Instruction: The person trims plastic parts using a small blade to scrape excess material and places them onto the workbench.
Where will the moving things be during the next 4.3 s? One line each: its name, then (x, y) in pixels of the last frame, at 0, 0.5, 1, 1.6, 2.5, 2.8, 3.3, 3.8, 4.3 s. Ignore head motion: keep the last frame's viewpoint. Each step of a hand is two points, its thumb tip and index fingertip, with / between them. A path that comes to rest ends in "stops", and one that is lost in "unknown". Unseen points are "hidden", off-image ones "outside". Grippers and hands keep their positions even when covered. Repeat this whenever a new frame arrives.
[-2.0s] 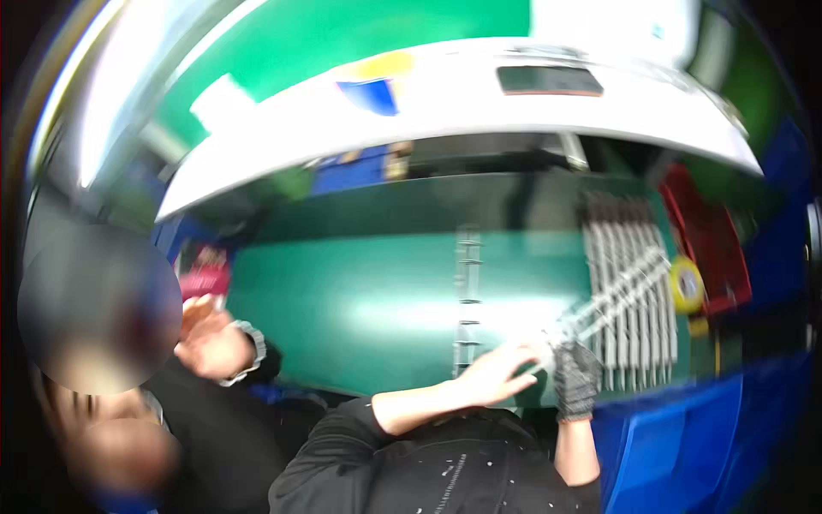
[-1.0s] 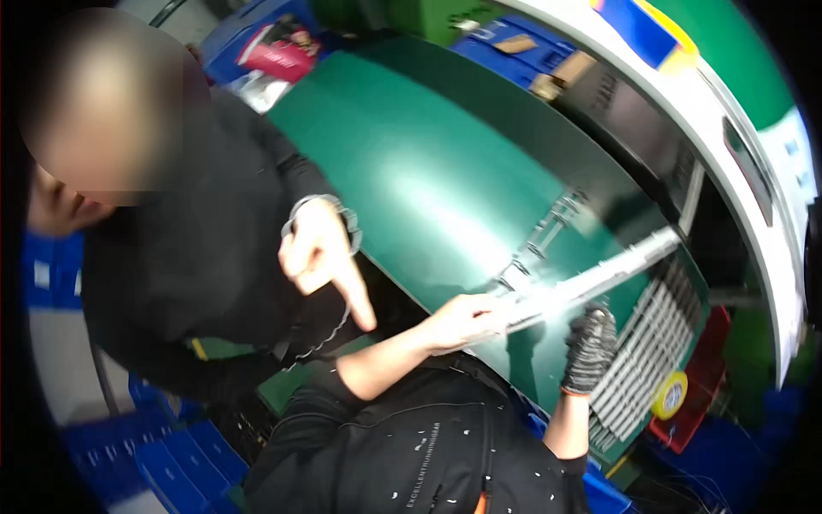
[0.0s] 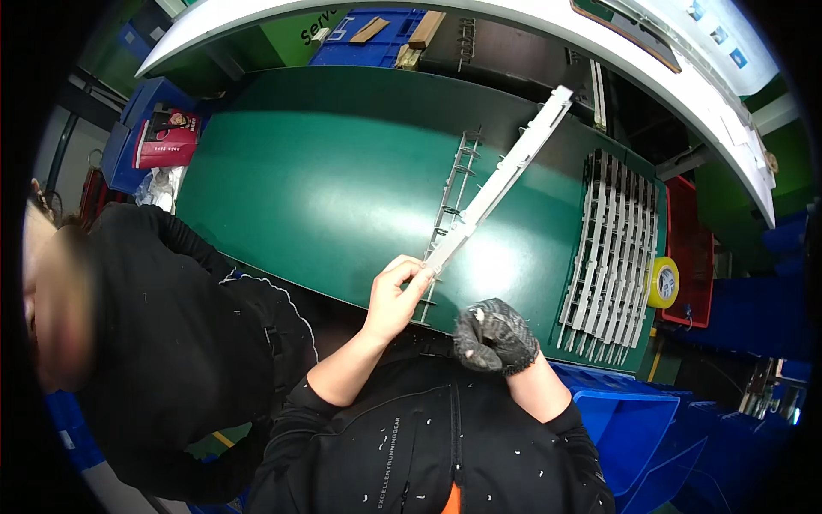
gray ribbed plastic part: (495, 190) (503, 218) (485, 211) (468, 207) (416, 201) (410, 186) (380, 174) (333, 184) (323, 175)
gray ribbed plastic part: (447, 212) (447, 212) (447, 212) (447, 212) (447, 212) (447, 212) (447, 212) (389, 188) (364, 194)
small trimming blade: (473, 312) (486, 247) (479, 231) (464, 231) (442, 231) (385, 249) (394, 231) (381, 227) hidden
left hand: (429, 276)/(429, 284) (413, 273)/(410, 296) (412, 281)/(424, 267) (406, 282)/(405, 275) (356, 225)/(390, 241) (343, 213)/(384, 234) (313, 205)/(356, 220) (316, 228)/(324, 221) (313, 181)/(319, 176)
right hand: (476, 315)/(465, 339) (474, 257)/(469, 258) (461, 244)/(460, 249) (444, 246)/(441, 241) (443, 235)/(437, 239) (393, 266)/(399, 260) (405, 245)/(406, 244) (383, 237)/(400, 230) (411, 271)/(415, 265)

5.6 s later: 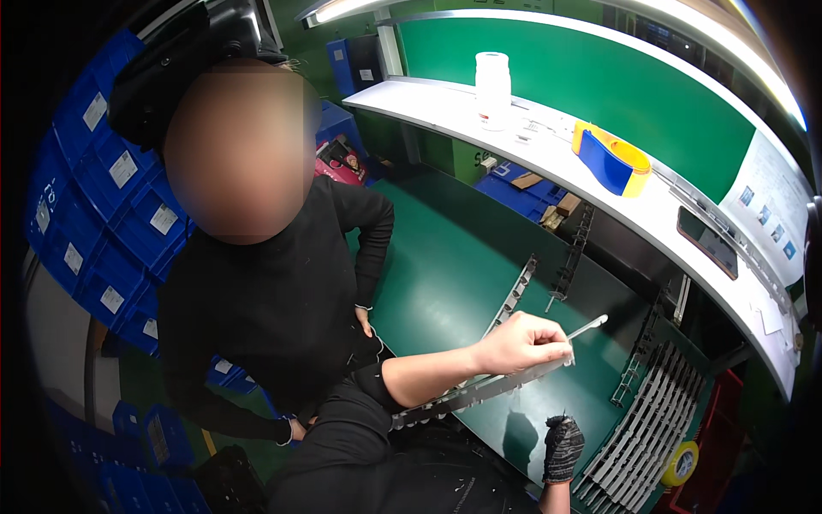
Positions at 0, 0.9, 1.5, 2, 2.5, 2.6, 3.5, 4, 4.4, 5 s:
gray ribbed plastic part: (495, 387) (492, 398) (487, 398) (489, 397) (486, 399) (486, 399) (487, 404) (490, 403) (489, 396) (488, 395)
small trimming blade: hidden hidden (537, 395) (540, 395) (561, 399) (540, 397) (563, 395) (560, 400) (544, 396) (544, 395)
left hand: (567, 352)/(569, 353) (549, 370)/(547, 381) (543, 371)/(540, 383) (546, 373)/(540, 385) (543, 373)/(537, 387) (543, 373)/(537, 387) (543, 380)/(541, 391) (548, 379)/(543, 389) stops
right hand: (563, 422)/(549, 430) (672, 441)/(660, 441) (536, 407)/(541, 403) (540, 407)/(544, 406) (554, 410)/(558, 406) (537, 411)/(540, 406) (552, 406)/(548, 409) (549, 406)/(545, 405) (533, 407)/(537, 400) (533, 400)/(537, 396)

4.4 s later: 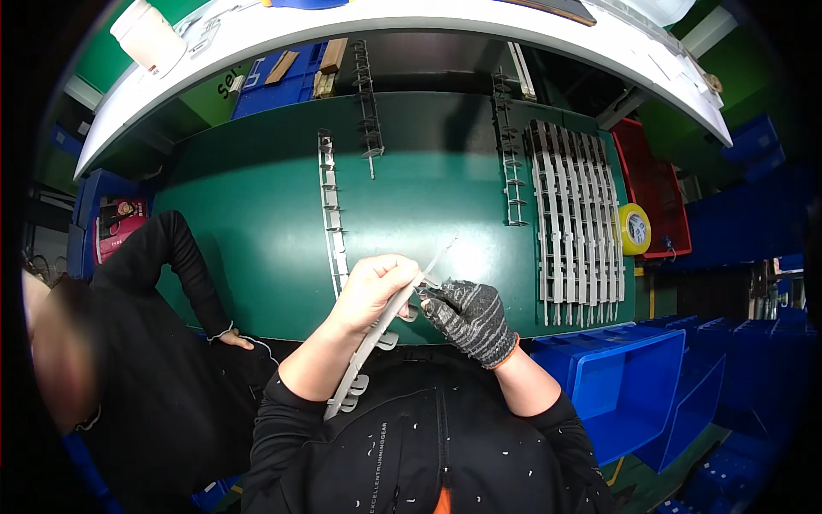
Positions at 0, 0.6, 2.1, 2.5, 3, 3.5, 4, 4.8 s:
gray ribbed plastic part: (367, 344) (367, 344) (371, 351) (439, 248) (421, 249) (406, 223) (349, 300) (362, 339)
small trimming blade: (430, 285) (429, 284) (431, 285) (452, 262) (442, 260) (438, 238) (399, 263) (418, 277)
left hand: (412, 265)/(421, 277) (413, 264)/(421, 277) (416, 275)/(415, 276) (431, 269)/(422, 273) (416, 266)/(411, 267) (402, 239)/(399, 242) (386, 229)/(392, 246) (401, 260)/(407, 273)
right hand: (428, 307)/(427, 294) (422, 300)/(424, 290) (437, 305)/(430, 293) (440, 281)/(443, 296) (430, 278)/(435, 292) (431, 250)/(433, 253) (406, 277)/(408, 269) (419, 293)/(417, 283)

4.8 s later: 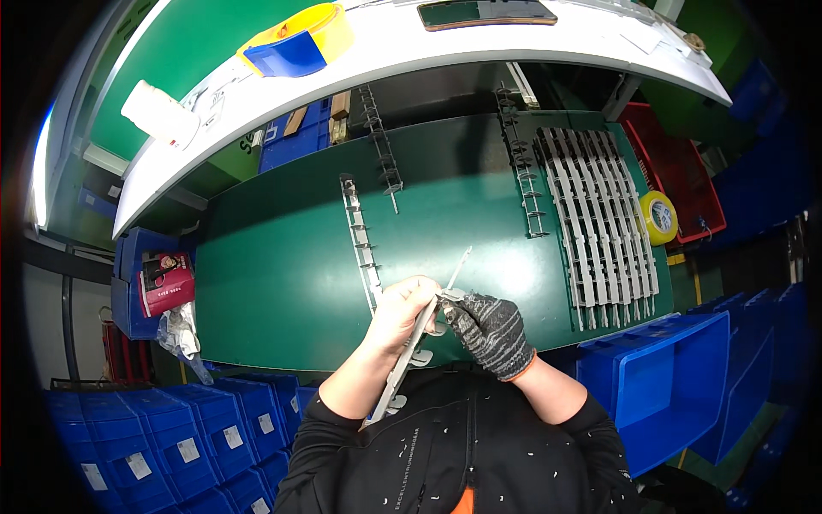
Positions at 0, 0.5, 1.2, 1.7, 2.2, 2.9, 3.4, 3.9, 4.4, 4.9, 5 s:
gray ribbed plastic part: (403, 360) (395, 368) (382, 320) (433, 320) (416, 311) (411, 311) (426, 303) (424, 300) (462, 292) (470, 230) (474, 229)
small trimming blade: (450, 298) (481, 284) hidden hidden (442, 306) (471, 283) (454, 275) (453, 315) (462, 301) (470, 288) (471, 285)
left hand: (431, 284)/(439, 296) (430, 290)/(435, 299) (226, 358)/(260, 383) (419, 288)/(452, 309) (416, 274)/(434, 284) (413, 280)/(425, 300) (430, 290)/(426, 309) (434, 292)/(423, 305) (426, 301)/(436, 299) (396, 309)/(405, 328) (401, 307)/(410, 328)
right hand: (452, 313)/(449, 303) (469, 308)/(458, 314) (491, 255)/(484, 260) (464, 263)/(459, 258) (454, 317)/(464, 313) (479, 294)/(477, 297) (468, 289)/(471, 287) (464, 321)/(453, 316) (521, 253)/(515, 254) (515, 260)/(506, 260) (484, 289)/(478, 289)

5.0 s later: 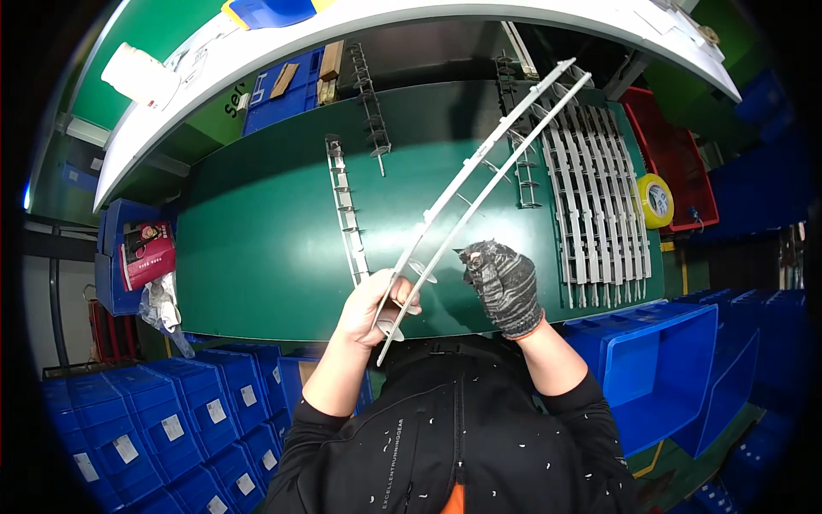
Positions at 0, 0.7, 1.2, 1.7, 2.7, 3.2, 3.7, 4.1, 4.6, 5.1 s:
gray ribbed plastic part: (347, 221) (347, 221) (347, 221) (346, 226) (308, 260) (316, 266) (317, 263) (333, 237) (338, 223) (329, 216)
gray ribbed plastic part: (466, 193) (477, 200) (448, 214) (469, 220) (337, 246) (340, 256) (341, 253) (350, 228) (346, 223) (337, 212)
small trimming blade: (461, 252) (454, 264) (474, 251) (483, 250) (379, 251) (382, 262) (382, 259) (428, 230) (473, 202) (506, 183)
left hand: (384, 273)/(393, 296) (420, 269)/(430, 280) (430, 280)/(421, 283) (372, 275)/(350, 255) (337, 289)/(335, 271) (341, 294)/(343, 275) (340, 292)/(344, 273) (368, 282)/(364, 266) (367, 247)/(354, 244) (338, 225)/(331, 223)
right hand: (475, 256)/(467, 256) (467, 283)/(469, 282) (477, 270)/(467, 282) (475, 265)/(483, 246) (379, 275)/(375, 269) (380, 291)/(377, 279) (381, 290)/(377, 281) (387, 271)/(395, 244) (385, 282)/(391, 254) (508, 197)/(516, 186)

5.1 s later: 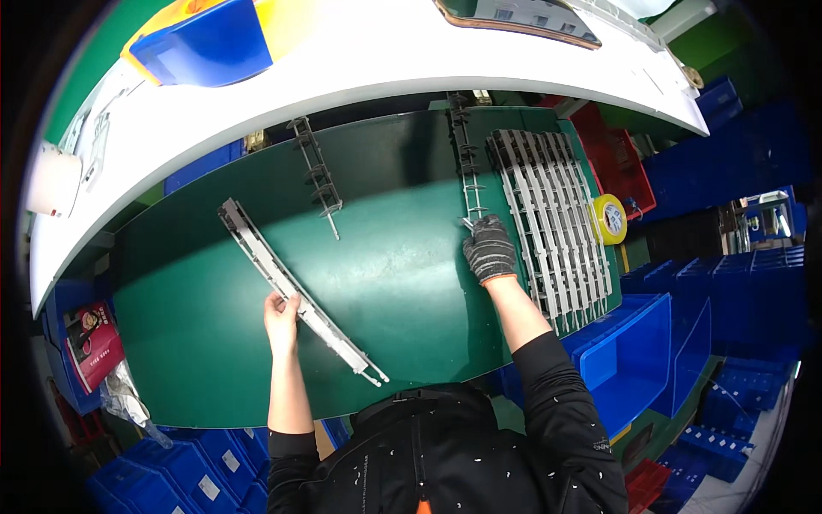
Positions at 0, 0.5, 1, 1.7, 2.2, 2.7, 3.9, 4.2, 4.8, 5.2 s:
gray ribbed plastic part: (286, 293) (287, 295) (287, 297) (293, 296) (305, 296) (473, 265) (513, 245) stops
gray ribbed plastic part: (294, 288) (292, 291) (295, 292) (302, 294) (315, 293) (483, 263) (520, 243) stops
gray ribbed plastic part: (316, 171) (316, 171) (316, 171) (316, 171) (316, 171) (316, 171) (324, 163) (341, 196) (367, 295) (347, 317)
gray ribbed plastic part: (465, 157) (340, 164) (346, 172) (346, 172) (346, 172) (346, 172) (353, 184) (381, 216) (399, 293) (399, 293)
small trimming blade: (466, 224) (359, 239) hidden hidden (461, 325) (510, 357) (480, 356) (447, 354) (458, 354) (467, 314)
left hand: (294, 296)/(285, 291) (293, 296)/(283, 294) (295, 294)/(293, 290) (293, 292)/(293, 291) (304, 285)/(290, 285) (463, 254)/(441, 246) (362, 227)/(344, 201) (409, 279)/(395, 256) (374, 315)/(338, 297) (362, 350)/(358, 340)
right hand: (470, 240)/(476, 225) (357, 270)/(363, 244) (343, 354)/(339, 321) (347, 351)/(342, 321) (476, 333)/(474, 320) (522, 367)/(524, 356) (487, 367)/(482, 354) (457, 366)/(451, 354) (459, 368)/(461, 373) (460, 335)/(456, 332)

